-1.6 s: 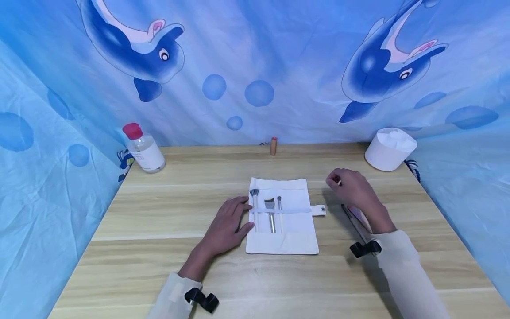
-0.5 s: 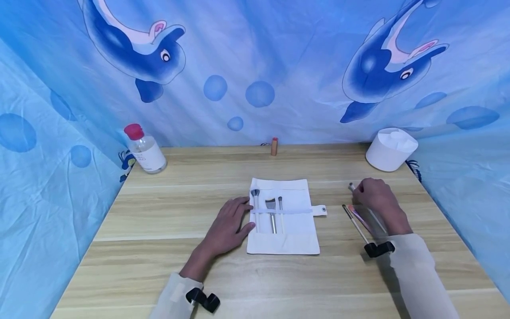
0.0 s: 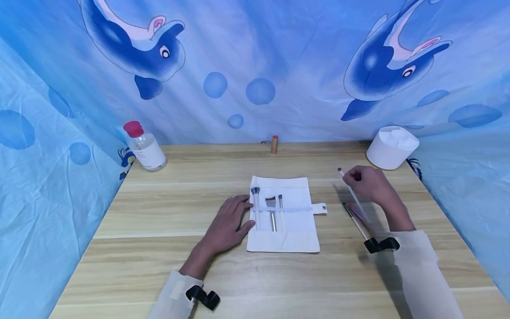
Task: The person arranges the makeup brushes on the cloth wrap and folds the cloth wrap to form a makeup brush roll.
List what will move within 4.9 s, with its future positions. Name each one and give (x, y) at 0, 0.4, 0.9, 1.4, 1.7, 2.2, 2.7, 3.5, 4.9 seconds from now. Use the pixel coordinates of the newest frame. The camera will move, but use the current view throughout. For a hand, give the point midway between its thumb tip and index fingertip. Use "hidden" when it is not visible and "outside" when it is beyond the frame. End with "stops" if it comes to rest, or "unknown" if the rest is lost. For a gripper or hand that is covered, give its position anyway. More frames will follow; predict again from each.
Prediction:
white-handled small makeup brush: (352, 193) (338, 188) (319, 182) (305, 179) (299, 179) (292, 181) (290, 188) (290, 195) (291, 211)
right hand: (343, 178) (329, 170) (313, 165) (302, 160) (297, 161) (290, 166) (287, 174) (286, 177) (288, 196)

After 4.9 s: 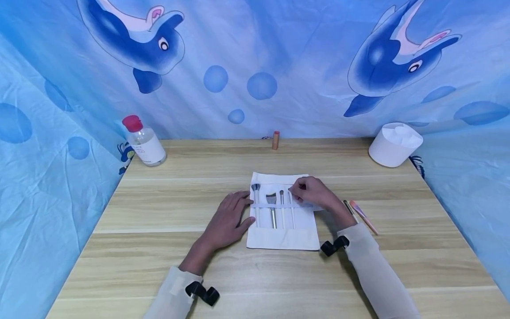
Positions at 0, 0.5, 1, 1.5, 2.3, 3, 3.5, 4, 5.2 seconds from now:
thin gold-handled makeup brush: (351, 212) (351, 212) (351, 212) (356, 222) (354, 200) (329, 176) (310, 177) (302, 178) (300, 199)
right hand: (288, 193) (304, 181) (342, 190) (347, 213) (347, 182) (325, 158) (308, 160) (302, 163) (294, 179)

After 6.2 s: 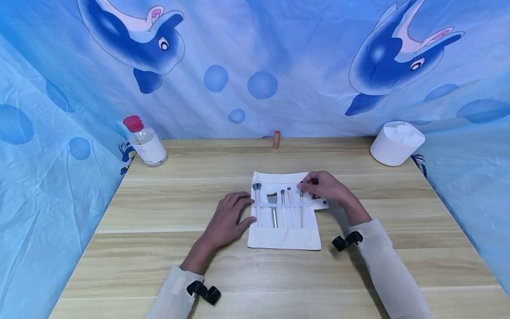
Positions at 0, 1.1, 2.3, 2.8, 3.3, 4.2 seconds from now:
pink makeup brush: (364, 216) (364, 216) (356, 193) (336, 181) (317, 183) (309, 193)
right hand: (297, 188) (333, 182) (350, 186) (334, 170) (314, 169) (306, 181)

